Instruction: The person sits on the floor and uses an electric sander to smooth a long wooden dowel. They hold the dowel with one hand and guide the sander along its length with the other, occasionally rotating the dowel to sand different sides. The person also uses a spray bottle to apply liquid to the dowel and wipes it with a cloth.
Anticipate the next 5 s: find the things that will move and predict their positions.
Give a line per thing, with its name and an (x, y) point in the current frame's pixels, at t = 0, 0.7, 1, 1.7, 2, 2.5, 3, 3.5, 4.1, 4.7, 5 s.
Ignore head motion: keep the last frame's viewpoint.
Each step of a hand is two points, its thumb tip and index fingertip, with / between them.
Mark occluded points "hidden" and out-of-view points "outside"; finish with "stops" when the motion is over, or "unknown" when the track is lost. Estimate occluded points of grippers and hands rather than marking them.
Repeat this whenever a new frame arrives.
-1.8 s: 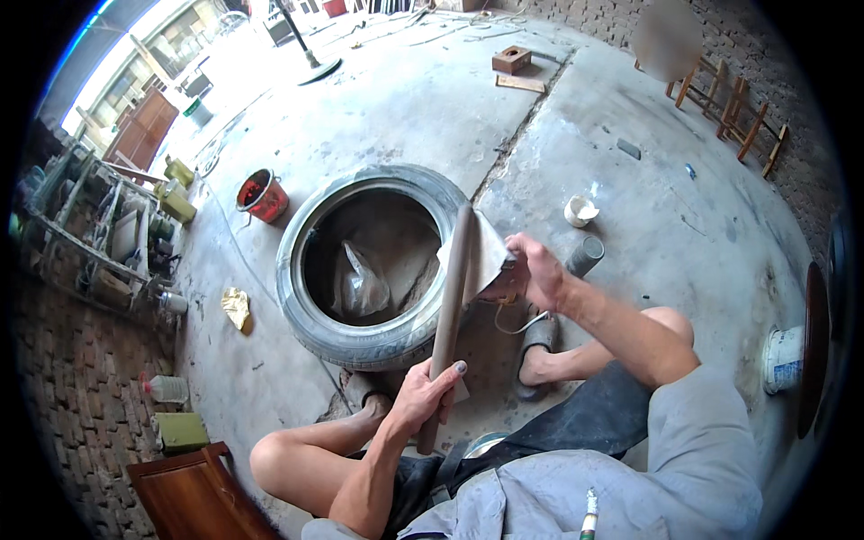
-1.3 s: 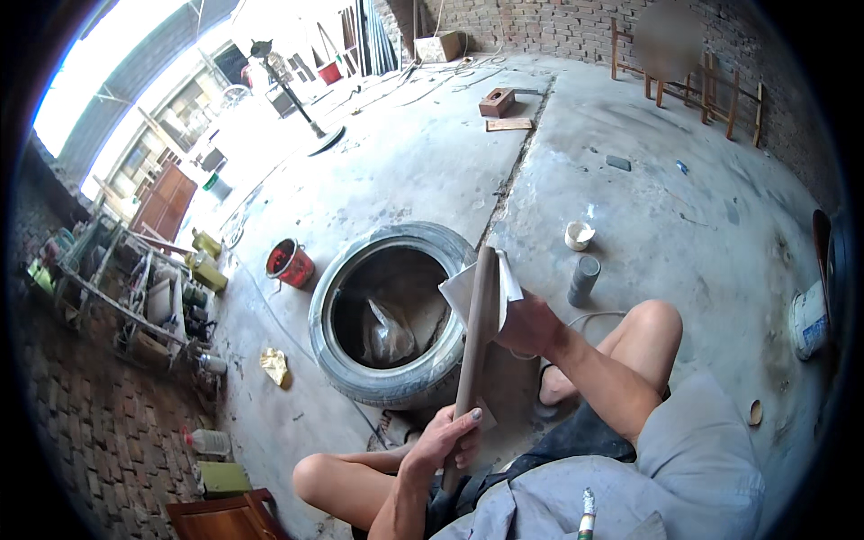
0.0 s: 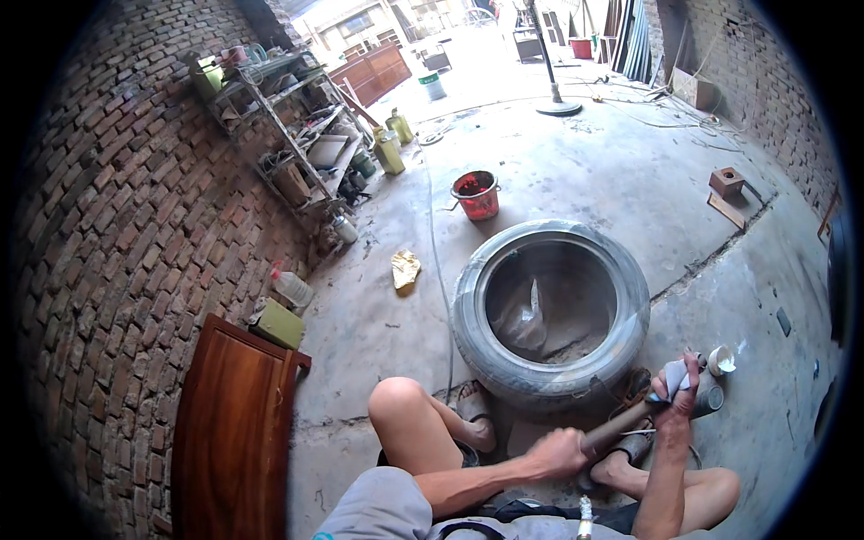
long wooden dowel: (614, 428) (613, 426) (602, 401) (607, 423) (591, 393) (575, 396) (583, 394) (579, 410) (588, 426) (591, 433) (583, 410)
curled sandpaper sheet: (672, 381) (665, 378) (651, 358) (649, 370) (642, 349) (621, 347) (623, 348) (602, 362) (626, 380) (625, 390) (606, 366)
left hand: (590, 452)/(575, 453) (589, 463)/(577, 462) (564, 426)/(557, 422) (580, 481)/(567, 484) (555, 414)/(547, 411) (545, 420)/(533, 420) (551, 424)/(543, 424) (560, 452)/(547, 464) (562, 496)/(544, 499) (572, 505)/(548, 506) (569, 447)/(553, 462)
right hand: (693, 350)/(682, 362) (686, 346)/(677, 360) (668, 333)/(665, 343) (679, 323)/(670, 346) (656, 316)/(651, 328) (638, 315)/(636, 327) (638, 318)/(636, 332) (606, 329)/(606, 344) (629, 340)/(632, 360) (627, 346)/(628, 367) (612, 338)/(613, 352)

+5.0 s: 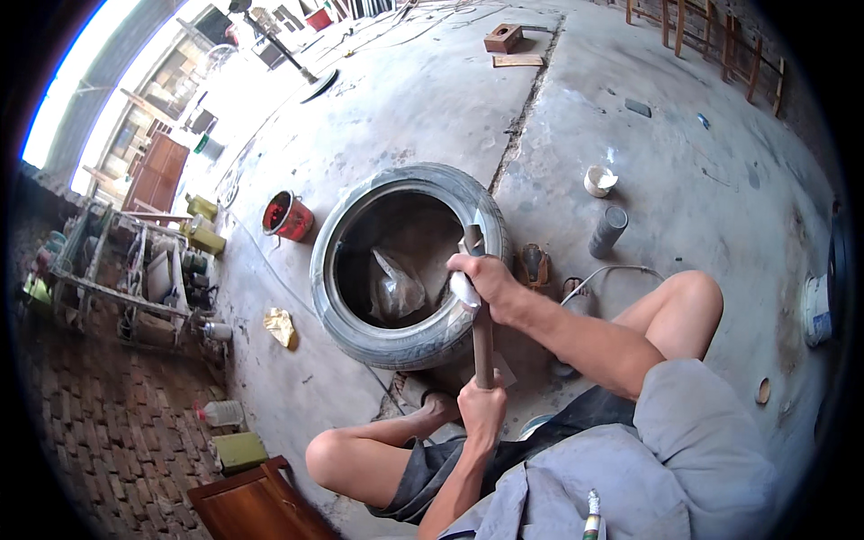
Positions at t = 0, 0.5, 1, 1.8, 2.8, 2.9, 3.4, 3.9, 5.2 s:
long wooden dowel: (482, 337) (473, 330) (469, 323) (483, 343) (494, 333) (492, 342) (490, 321) (522, 341) (463, 351)
curled sandpaper sheet: (464, 288) (454, 288) (455, 281) (467, 288) (488, 267) (479, 274) (469, 313) (463, 362) (429, 361)
left hand: (503, 371)/(503, 393) (490, 365)/(491, 383) (478, 361)/(473, 370) (518, 394)/(512, 414) (496, 375)/(489, 380) (521, 388)/(518, 394) (510, 399)/(485, 378) (452, 390)/(436, 339) (411, 369)/(404, 368)
right hand: (449, 260)/(460, 272) (437, 266)/(448, 277) (445, 255)/(454, 269) (439, 256)/(459, 265) (471, 240)/(477, 251) (460, 237)/(474, 251) (447, 304)/(460, 314) (469, 383)/(476, 373) (449, 382)/(459, 372)

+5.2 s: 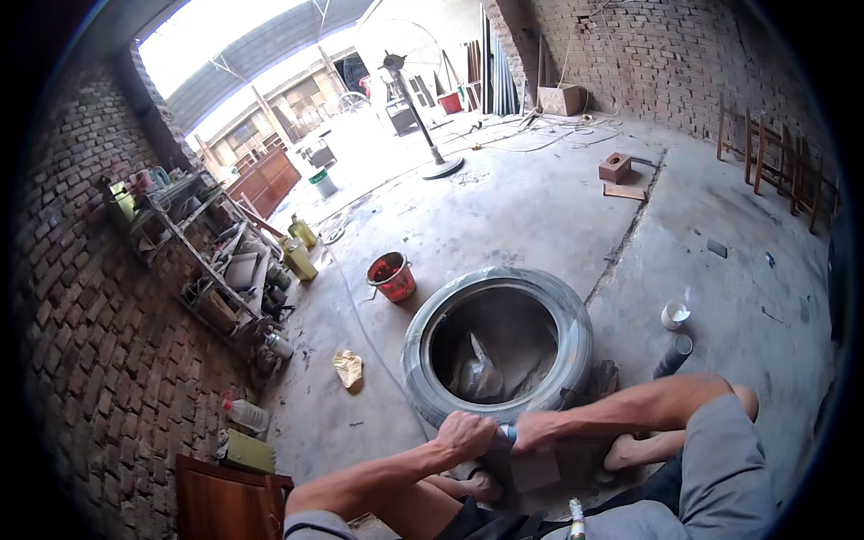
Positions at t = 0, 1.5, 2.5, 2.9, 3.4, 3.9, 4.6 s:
long wooden dowel: (540, 432) (496, 460) (548, 422) (573, 416) (552, 408) (542, 467) (563, 456)
curled sandpaper sheet: (508, 433) (519, 462) (548, 442) (555, 440) (570, 435) (538, 471) (569, 487)
left hand: (490, 436)/(481, 434) (471, 490)/(466, 467) (566, 396)/(562, 415) (567, 384)/(574, 397) (556, 325)/(544, 364) (557, 373)/(544, 398) (582, 390)/(561, 412)
right hand: (520, 455)/(528, 451) (509, 478)/(512, 471) (539, 440)/(539, 433) (549, 443)/(550, 437) (555, 425)/(566, 425) (528, 453)/(531, 457) (558, 482)/(556, 482)

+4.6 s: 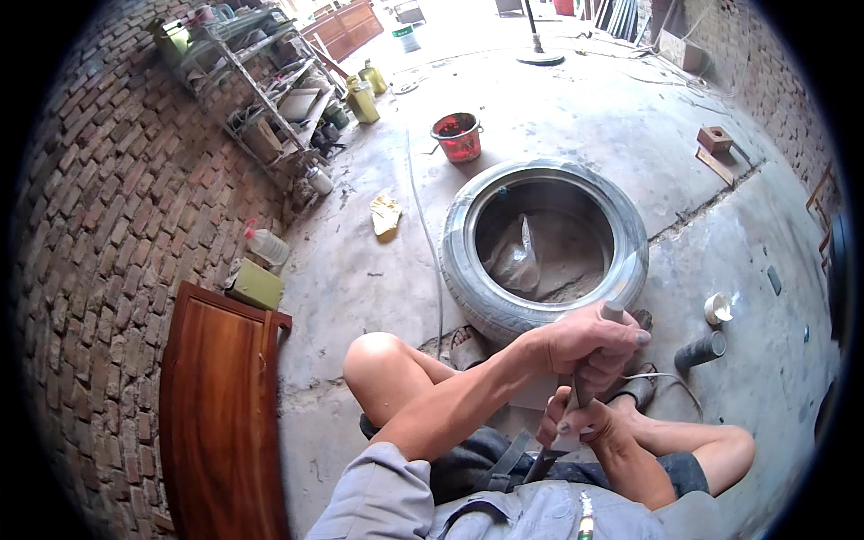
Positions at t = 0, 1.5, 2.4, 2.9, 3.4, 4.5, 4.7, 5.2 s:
long wooden dowel: (579, 391) (576, 401) (531, 375) (523, 387) (558, 388) (600, 400) (593, 399) (610, 404)
curled sandpaper sheet: (567, 429) (558, 440) (535, 384) (550, 390) hidden (590, 375) stops
left hand: (630, 325)/(599, 340) (634, 326)/(607, 344) (547, 277)/(530, 301) (532, 282)/(519, 304) (577, 395)/(564, 404) (594, 440)/(580, 441) (586, 427)/(573, 434) (594, 435)/(577, 437)
right hand: (561, 418)/(557, 417) (545, 436)/(544, 433) (564, 375)/(546, 382) (575, 390)/(563, 385) (588, 374)/(580, 376) (632, 332)/(635, 351) (620, 333)/(620, 348) (650, 328)/(647, 345)

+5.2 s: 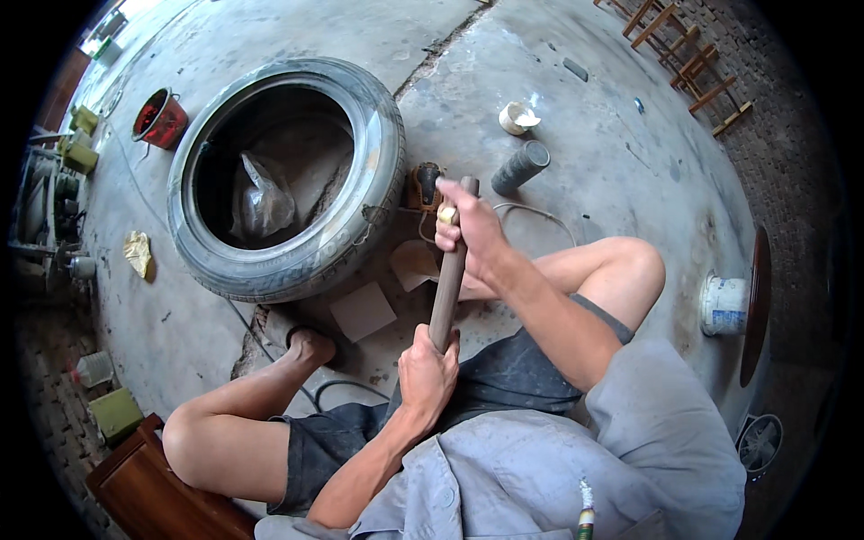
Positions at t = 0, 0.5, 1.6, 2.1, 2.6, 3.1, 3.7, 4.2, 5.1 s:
long wooden dowel: (447, 294) (438, 291) (439, 289) (452, 306) (499, 309) (448, 284) (409, 302) (384, 306) (344, 305)
left hand: (454, 333)/(437, 345) (449, 336)/(429, 342) (450, 335)/(430, 340) (465, 339)/(450, 333) (471, 329)/(462, 320) (440, 309)/(426, 308) (374, 336)/(357, 334) (361, 314)/(350, 313) (306, 326)/(297, 316)
right hand: (443, 184)/(450, 204) (428, 207)/(433, 230) (449, 212)/(434, 203) (457, 263)/(455, 260) (555, 301)/(567, 281) (461, 273)/(467, 263) (458, 295)/(464, 273) (402, 324)/(404, 301) (390, 312)/(389, 288)

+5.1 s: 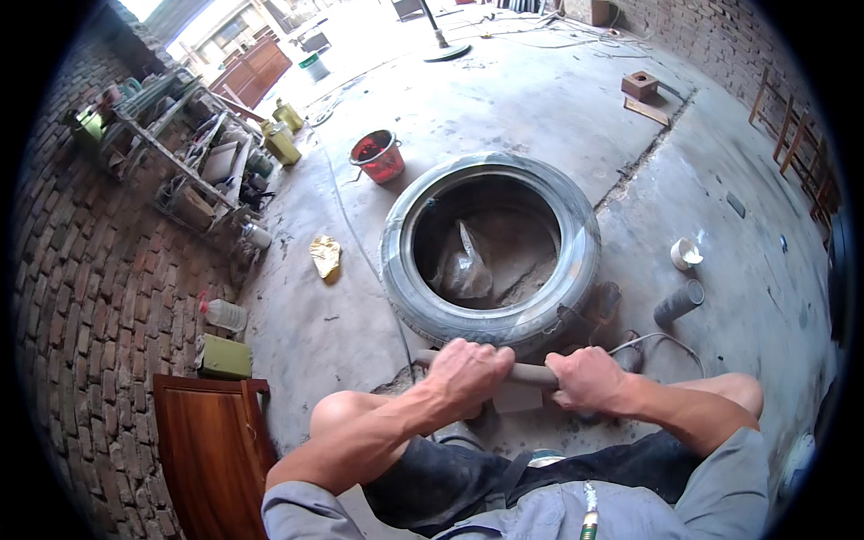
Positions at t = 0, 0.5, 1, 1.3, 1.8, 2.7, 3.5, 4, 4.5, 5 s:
long wooden dowel: (527, 373) (507, 359) (524, 349) (510, 365) (518, 370) (512, 386) (548, 388) (543, 388) stops
cigarette in a holder: hidden hidden hidden hidden hidden hidden (617, 463) (526, 372) (467, 313) (491, 325)
left hand: (491, 377)/(488, 367) (476, 363)/(473, 355) (448, 330)/(437, 329) (494, 361)/(491, 355) (453, 330)/(444, 331) (458, 310)/(445, 312) (516, 520)/(622, 487) (444, 332)/(442, 319) (468, 338)/(472, 319) (491, 358)/(497, 336)
right hand: (557, 390)/(564, 371) (577, 369)/(580, 355) (610, 367)/(614, 353) (576, 392)/(582, 372) (584, 417)/(592, 402) (562, 463)/(577, 468) (570, 414)/(553, 441) (570, 416)/(545, 433) stops

